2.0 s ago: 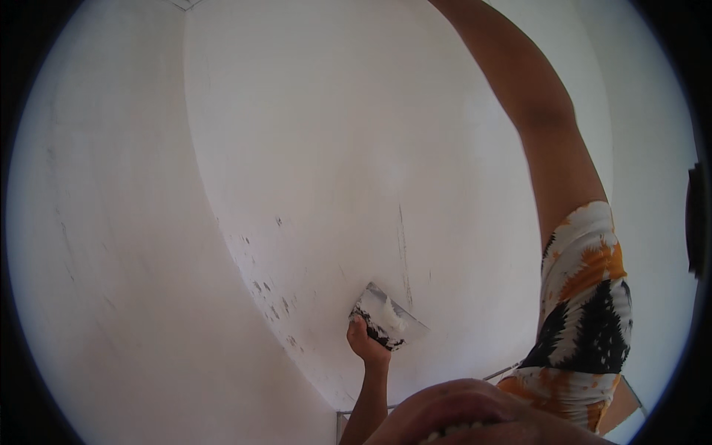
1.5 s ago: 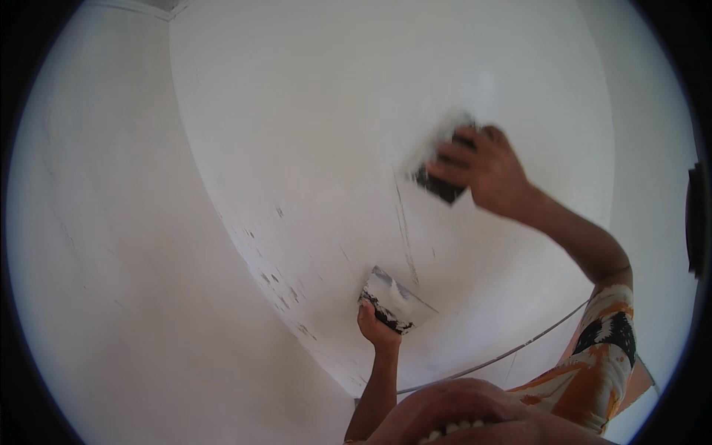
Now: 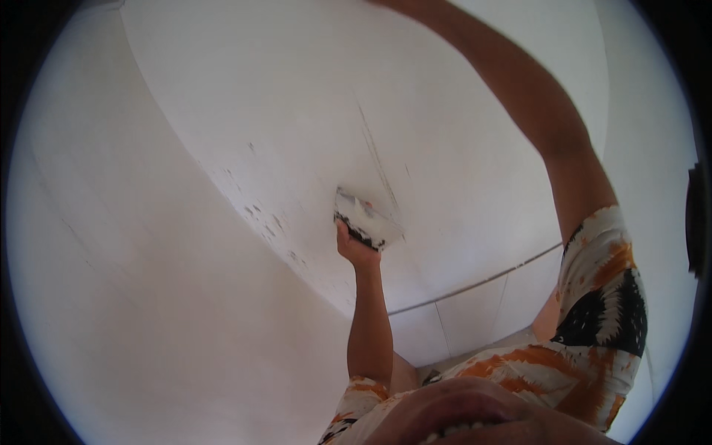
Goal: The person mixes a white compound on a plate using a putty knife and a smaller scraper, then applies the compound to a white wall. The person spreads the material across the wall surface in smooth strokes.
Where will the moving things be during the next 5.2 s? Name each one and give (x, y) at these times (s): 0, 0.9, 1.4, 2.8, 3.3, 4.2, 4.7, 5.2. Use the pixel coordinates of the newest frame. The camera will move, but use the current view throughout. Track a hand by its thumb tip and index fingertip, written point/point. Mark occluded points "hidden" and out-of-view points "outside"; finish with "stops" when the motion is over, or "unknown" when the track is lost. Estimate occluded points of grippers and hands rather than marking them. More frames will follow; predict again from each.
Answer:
metal scraper with black grip: (365, 219) (327, 280) (365, 367) (374, 394) (373, 398) (364, 394) (368, 388) (363, 388)
metal scraper with black grip: hidden (358, 126) hidden (418, 63) (427, 65) (332, 55) (404, 108) (343, 27)
left hand: (335, 220)/(344, 199) (317, 285)/(323, 274) (374, 367)/(355, 353) (352, 396)/(363, 381) (352, 400)/(361, 385) (342, 395)/(353, 379) (347, 389)/(356, 374) (343, 390)/(350, 376)
right hand: outside (399, 119)/(360, 121) unknown

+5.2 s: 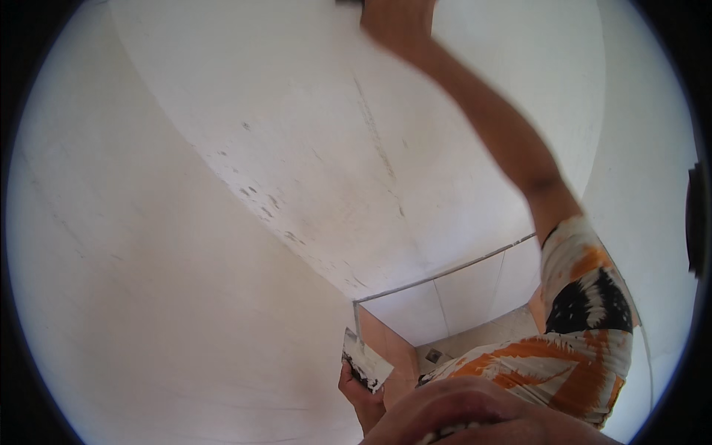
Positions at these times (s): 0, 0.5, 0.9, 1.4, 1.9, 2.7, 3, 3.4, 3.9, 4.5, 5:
metal scraper with black grip: (365, 362) (368, 356) (371, 361) (376, 346) (382, 355) (370, 335) (365, 341) (348, 276) (404, 311) (380, 346) (432, 317)
metal scraper with black grip: (349, 2) (323, 130) (372, 40) (384, 69) (395, 99) (426, 53) (439, 35) (445, 277) (444, 281) (443, 318) (465, 300)
left hand: (345, 363)/(353, 349) (349, 358)/(357, 344) (352, 363)/(358, 348) (353, 348)/(362, 332) (359, 357)/(368, 342) (350, 336)/(360, 320) (348, 340)/(359, 323) (324, 305)/(324, 273) (390, 326)/(392, 309) (365, 337)/(380, 325) (423, 339)/(426, 323)
right hand: outside (330, 138)/(312, 134) (382, 48)/(359, 48) unknown

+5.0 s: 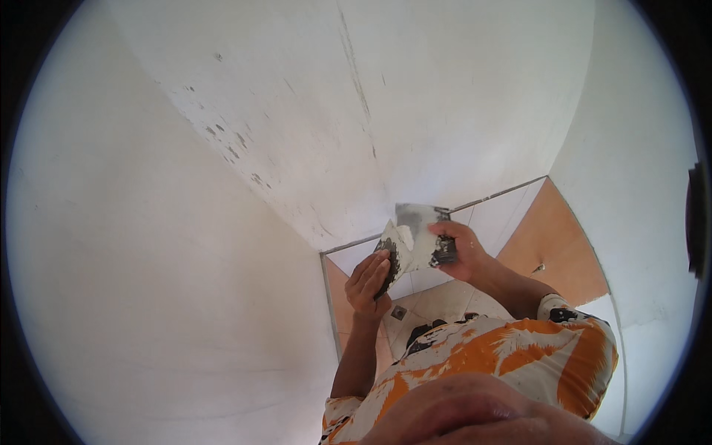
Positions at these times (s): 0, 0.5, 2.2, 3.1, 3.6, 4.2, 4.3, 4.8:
metal scraper with black grip: (392, 251) (356, 335) (365, 346) (386, 286) (356, 268) (364, 231) (373, 225) (444, 219)
metal scraper with black grip: (423, 235) (447, 228) (451, 186) (452, 111) (434, 217) (337, 183) (346, 174) (332, 255)
left hand: (386, 275)/(386, 260) (336, 342)/(343, 336) (346, 354)/(352, 348) (363, 285)/(374, 274) (332, 262)/(350, 241) (331, 256)/(342, 217) (338, 248)/(354, 221) (314, 268)/(304, 259)
right hand: (433, 222)/(422, 224) (452, 228)/(447, 224) (450, 186)/(447, 186) (459, 118)/(451, 109) (446, 234)/(437, 214) (397, 275)/(384, 248) (392, 259)/(386, 245) (462, 208)/(446, 195)

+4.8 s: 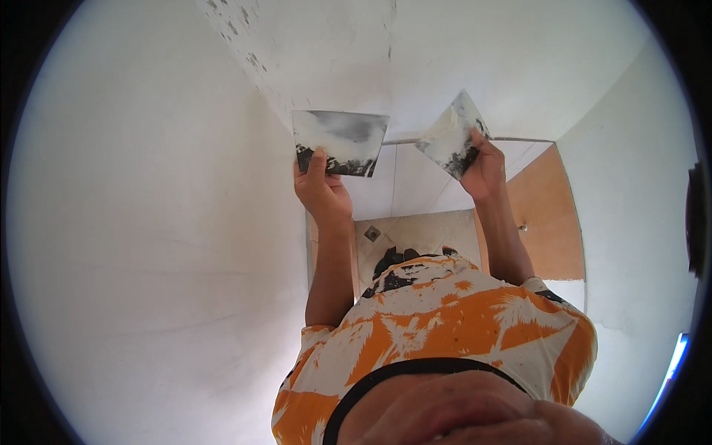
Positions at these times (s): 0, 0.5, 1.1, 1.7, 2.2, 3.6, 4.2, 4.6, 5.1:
metal scraper with black grip: (454, 137) (402, 152) (460, 141) (426, 151) (433, 151) (463, 41) (455, 5) hidden hidden
metal scraper with black grip: (338, 141) (356, 171) (368, 188) (339, 258) (343, 261) (347, 236) (351, 227) (349, 225) (356, 222)
left hand: (317, 150)/(306, 142) (325, 165)/(334, 153) (360, 202)/(366, 189) (330, 266)/(326, 262) (331, 266)/(331, 265) (328, 242)/(332, 240) (331, 229)/(338, 231) (328, 225)/(335, 229) (335, 222)/(341, 223)
right hand: (475, 132)/(461, 116) (423, 163)/(392, 159) (475, 136)/(458, 125) (429, 149)/(426, 149) (434, 150)/(434, 147) (482, 40)/(476, 39) outside outside unknown

